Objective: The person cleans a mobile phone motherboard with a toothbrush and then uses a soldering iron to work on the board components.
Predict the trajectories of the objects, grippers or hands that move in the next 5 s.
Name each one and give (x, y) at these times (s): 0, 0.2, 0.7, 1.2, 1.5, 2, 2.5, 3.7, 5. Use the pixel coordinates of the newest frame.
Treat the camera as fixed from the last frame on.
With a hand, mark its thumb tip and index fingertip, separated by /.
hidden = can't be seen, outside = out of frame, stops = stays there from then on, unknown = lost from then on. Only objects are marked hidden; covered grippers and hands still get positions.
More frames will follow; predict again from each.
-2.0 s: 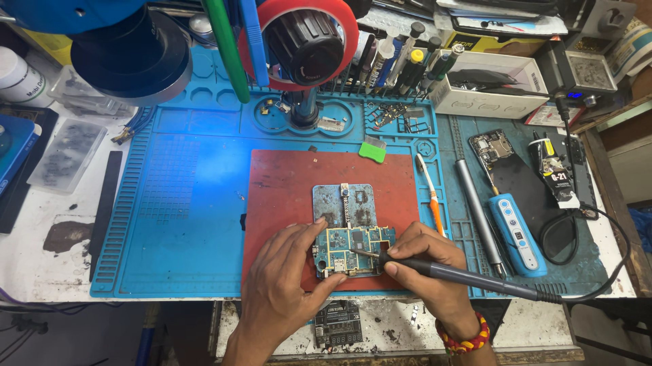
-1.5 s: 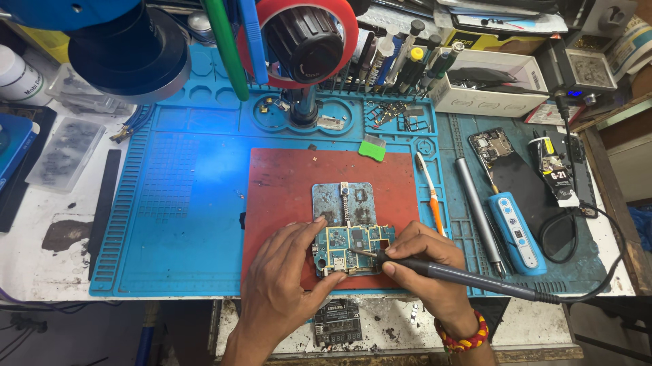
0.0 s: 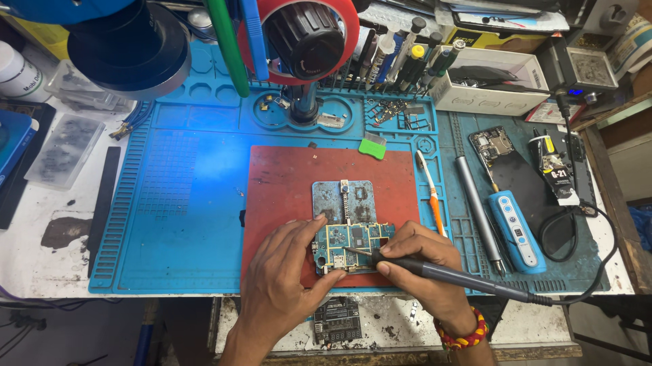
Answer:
dark gray corded soldering iron: (447, 276) (449, 275) (451, 277) (454, 275) (450, 277) (452, 274) (452, 275) (448, 276) outside
right hand: (380, 267)/(387, 259) (381, 266)/(388, 258) (383, 267)/(390, 259) (387, 265)/(393, 259) (384, 267)/(393, 260) (385, 267)/(391, 259) (384, 267)/(390, 259) (384, 268)/(389, 260) outside

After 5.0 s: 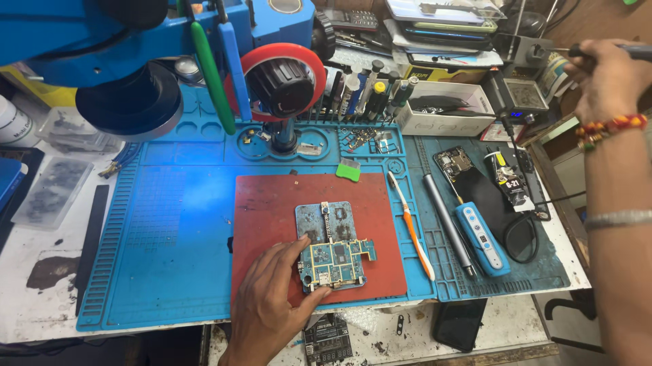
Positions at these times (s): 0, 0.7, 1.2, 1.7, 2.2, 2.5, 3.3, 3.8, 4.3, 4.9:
dark gray corded soldering iron: (616, 52) (575, 51) (542, 59) (542, 59) (542, 59) (542, 59) (542, 59) hidden hidden hidden
orange and white toothbrush: (409, 221) (409, 221) (409, 221) (417, 225) (387, 258) (391, 253) (382, 256) (379, 258) (394, 257) (397, 262)
right hand: (589, 41)/(602, 36) (536, 44)/(556, 44) (487, 178)/(481, 170) (424, 239)/(417, 221) (414, 278)/(383, 257) (412, 269)/(384, 253) (408, 271)/(381, 254) (408, 272)/(381, 255) (410, 269)/(390, 255) (414, 276)/(391, 260)

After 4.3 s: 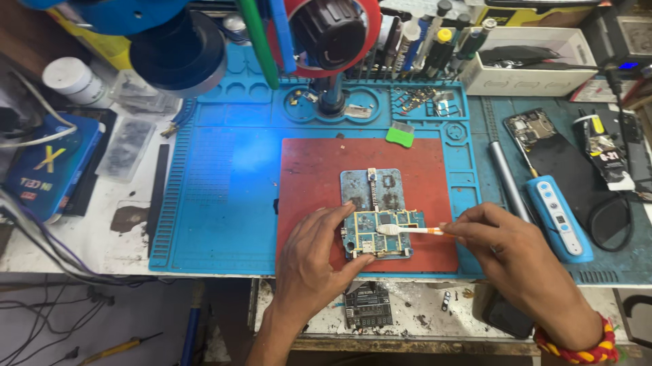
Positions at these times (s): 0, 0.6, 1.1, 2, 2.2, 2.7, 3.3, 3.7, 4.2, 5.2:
orange and white toothbrush: (446, 231) (450, 236) (451, 243) (446, 239) (446, 240) (430, 239) (437, 242) (446, 243) (448, 245) (436, 243)
right hand: (465, 245)/(442, 228) (469, 253)/(443, 233) (475, 258)/(443, 240) (473, 255)/(442, 235) (470, 258)/(439, 238) (461, 255)/(432, 237) (465, 258)/(438, 240) (466, 255)/(441, 239) (466, 258)/(443, 240) (472, 263)/(438, 240)

